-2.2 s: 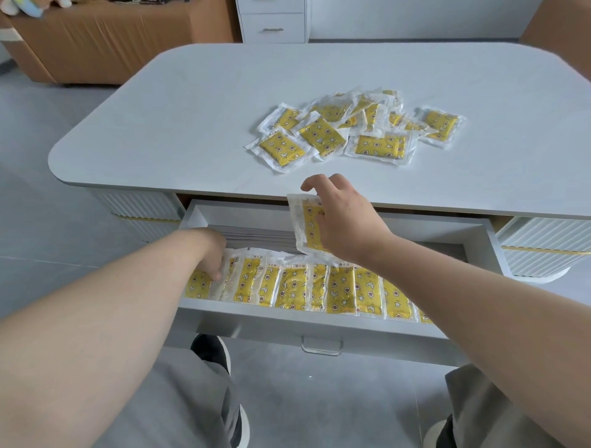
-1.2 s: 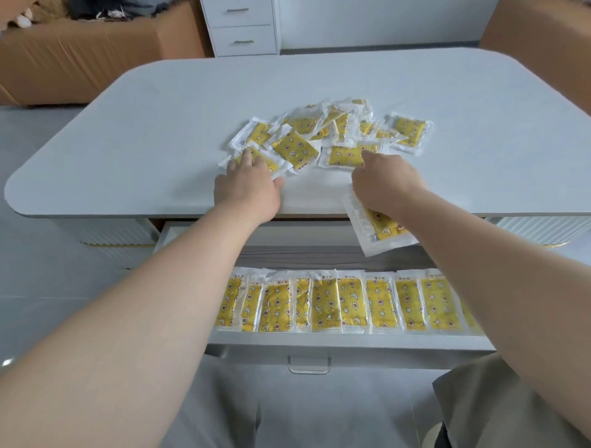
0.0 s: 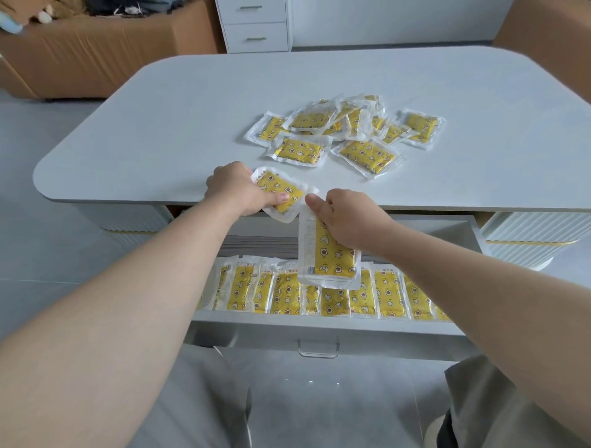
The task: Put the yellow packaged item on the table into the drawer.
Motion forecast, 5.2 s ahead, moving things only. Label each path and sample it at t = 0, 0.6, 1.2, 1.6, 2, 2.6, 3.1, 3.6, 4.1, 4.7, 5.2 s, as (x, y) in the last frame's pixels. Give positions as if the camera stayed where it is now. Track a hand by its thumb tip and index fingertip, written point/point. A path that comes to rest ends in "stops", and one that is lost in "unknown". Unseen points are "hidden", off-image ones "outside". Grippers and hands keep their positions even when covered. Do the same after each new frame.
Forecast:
yellow packet in clear wrapper: (331, 249) (311, 270) (306, 278) (294, 274) (260, 279) (254, 292) stops
yellow packet in clear wrapper: (280, 191) (226, 260) (224, 285) (218, 287) stops
yellow packet in clear wrapper: (299, 151) (299, 151) (299, 151) (299, 151) (299, 151) (299, 151) (299, 151) (301, 159) (312, 170) (305, 177) (286, 250)
yellow packet in clear wrapper: (368, 156) (368, 156) (368, 156) (368, 156) (368, 156) (368, 156) (368, 156) (359, 172) (359, 184) (358, 200) (348, 247)
left hand: (294, 194)/(254, 182) (225, 253)/(232, 236) (224, 288)/(226, 256) (246, 275)/(251, 243) (264, 268)/(265, 257) (258, 286)/(251, 254) (316, 170)/(296, 159) (324, 177)/(299, 170) (312, 176)/(295, 179) (302, 183)/(280, 156) (279, 240)/(284, 220)
right hand: (316, 197)/(315, 207) (295, 237)/(313, 239) (316, 263)/(301, 246) (302, 262)/(292, 248) (281, 259)/(288, 253) (296, 243)/(302, 240) (346, 182)/(359, 157) (353, 181)/(360, 167) (354, 186)/(365, 169) (354, 188)/(358, 151) (342, 239)/(344, 221)

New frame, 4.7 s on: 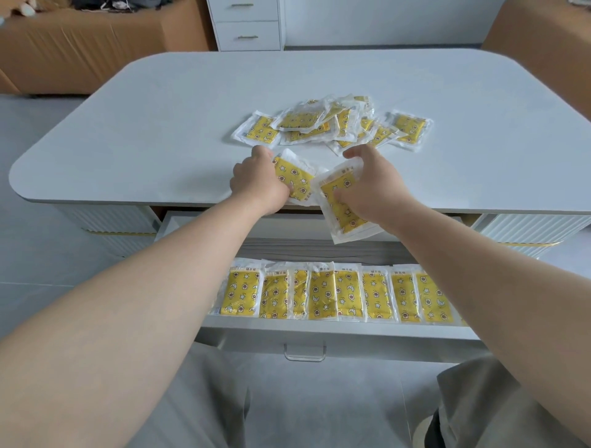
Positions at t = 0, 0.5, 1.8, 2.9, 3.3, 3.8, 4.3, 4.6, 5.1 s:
yellow packet in clear wrapper: (292, 178) (272, 252) (268, 290) (302, 295) stops
yellow packet in clear wrapper: (345, 201) (334, 250) (306, 288) (347, 294) stops
yellow packet in clear wrapper: (261, 130) (261, 130) (261, 130) (261, 130) (252, 135) (244, 165) (244, 169) stops
yellow packet in clear wrapper: (409, 128) (409, 128) (409, 128) (409, 128) (388, 119) (392, 148) (392, 152) stops
bunch of yellow packets: (344, 118) (344, 118) (344, 118) (344, 118) (334, 121) (336, 150) (339, 162) (358, 138) (358, 138)
left hand: (290, 184)/(267, 156) (265, 242)/(271, 221) (278, 265)/(272, 243) (329, 123)/(299, 113) (342, 104)/(304, 109) (339, 144)/(304, 138) (325, 148)/(297, 138) (297, 181)/(300, 149) (321, 172)/(310, 163)
right hand: (341, 190)/(346, 153) (328, 241)/(331, 223) (305, 279)/(309, 260) (353, 122)/(387, 109) (340, 108)/(352, 105) (341, 145)/(352, 139) (355, 146)/(368, 137) (354, 167)/(354, 177) (330, 176)/(340, 188)

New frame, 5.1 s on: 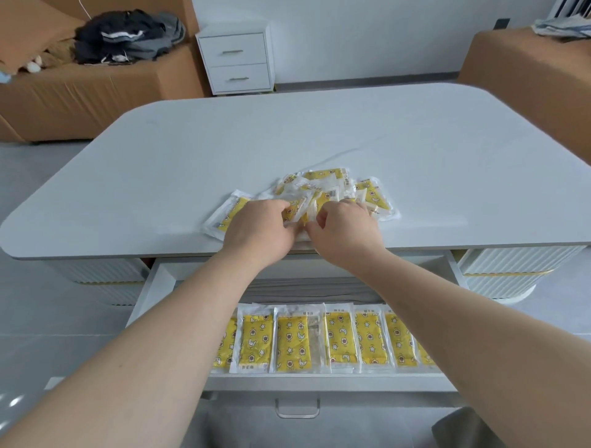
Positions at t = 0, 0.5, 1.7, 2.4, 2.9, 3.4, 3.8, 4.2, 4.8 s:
yellow packet in clear wrapper: (321, 205) (329, 206) (322, 233) (337, 329) (339, 340) stops
yellow packet in clear wrapper: hidden (282, 189) (269, 191) (267, 207) (292, 214) (327, 228) (395, 286) (381, 337) (377, 345)
left hand: (303, 218)/(292, 208) (267, 181)/(269, 202) (258, 194)/(257, 164) (260, 199)/(261, 192) (286, 209)/(277, 202) (315, 229)/(313, 215) (377, 275)/(366, 264) (338, 249)/(337, 252) (321, 250)/(318, 249)
right hand: (313, 220)/(323, 232) (358, 184)/(350, 191) (323, 230)/(327, 213) (331, 312)/(323, 287) (327, 334)/(336, 298) (361, 300)/(363, 292) (392, 282)/(392, 273) (373, 333)/(384, 327) (372, 338)/(403, 347)

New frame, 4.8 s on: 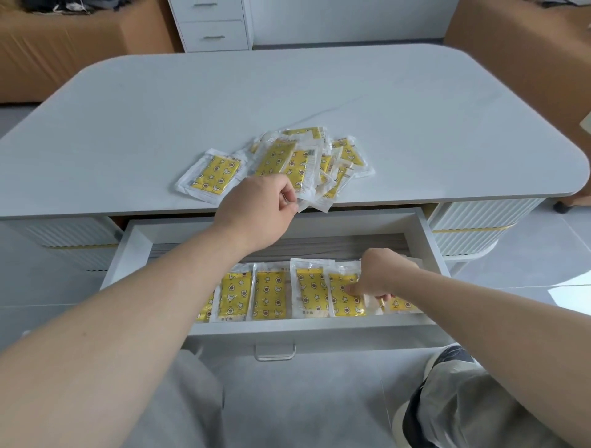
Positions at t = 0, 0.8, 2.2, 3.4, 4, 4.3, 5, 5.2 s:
yellow packet in clear wrapper: (214, 176) (220, 168) (221, 161) (332, 235) (330, 228) (330, 227) (400, 273) (414, 283)
yellow packet in clear wrapper: (275, 158) (275, 158) (268, 160) (395, 267) (380, 287) (381, 286) (377, 286) (375, 286)
left hand: (295, 202)/(292, 202) (253, 174)/(222, 167) (217, 172)/(223, 146) (330, 230)/(317, 220) (331, 223)/(325, 217) (340, 224)/(324, 215) (340, 248)/(337, 224) (337, 239)/(338, 226)
right hand: (345, 288)/(372, 294) (292, 169)/(298, 149) (300, 178)/(277, 153) (386, 253)/(379, 240) (375, 281)/(380, 259) (373, 279)/(373, 248) (383, 253)/(381, 238) (395, 267)/(386, 251)

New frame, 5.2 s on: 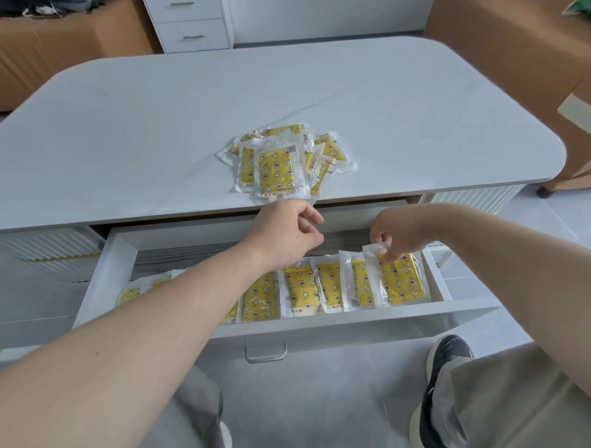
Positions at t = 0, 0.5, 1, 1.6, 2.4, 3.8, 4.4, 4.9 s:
yellow packet in clear wrapper: (279, 170) (279, 170) (279, 170) (276, 169) (290, 155) (333, 208) (381, 250) (387, 265)
yellow packet in clear wrapper: (247, 166) (247, 166) (247, 166) (247, 166) (253, 170) (295, 213) (316, 242) (314, 259)
left hand: (321, 235)/(322, 222) (315, 223)/(319, 216) (277, 178)/(286, 175) (241, 213)/(241, 178) (257, 194)/(244, 159) (320, 217)/(299, 202) (331, 225)/(304, 224) (315, 249)/(311, 230)
right hand: (382, 260)/(372, 245) (384, 276)/(385, 251) (330, 216)/(344, 219) (270, 174)/(306, 167) (298, 167)/(303, 155) (333, 211)/(341, 198) (371, 228)/(376, 225) (380, 244)/(382, 243)

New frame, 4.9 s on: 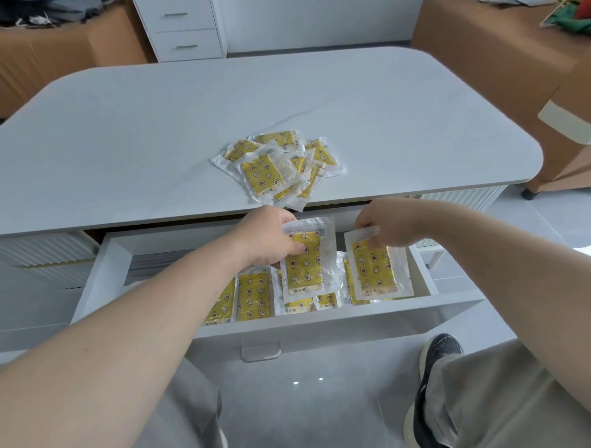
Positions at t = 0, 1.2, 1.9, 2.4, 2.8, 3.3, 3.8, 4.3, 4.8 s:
yellow packet in clear wrapper: (376, 264) (372, 277) stops
yellow packet in clear wrapper: (306, 259) (332, 274) (340, 282) stops
yellow packet in clear wrapper: (264, 174) (264, 174) (264, 174) (264, 174) (257, 179) (242, 192) (231, 194) (256, 242) (263, 277)
yellow packet in clear wrapper: (295, 172) (295, 172) (295, 172) (295, 172) (295, 172) (278, 175) (271, 172) (293, 173) (331, 243)
left hand: (307, 249)/(303, 232) (322, 267)/(324, 259) (335, 276)/(327, 247) (281, 177)/(278, 176) (260, 182)/(248, 197) (258, 201)/(228, 176) (249, 206)/(229, 163) (266, 234)/(262, 222) (264, 277)/(266, 257)
right hand: (369, 244)/(371, 243) (371, 259)/(361, 239) (365, 251)/(364, 239) (333, 210)/(346, 223) (308, 167)/(307, 171) (274, 185)/(297, 174) (282, 182)/(284, 161) (306, 187)/(307, 159) (332, 245)/(324, 235)

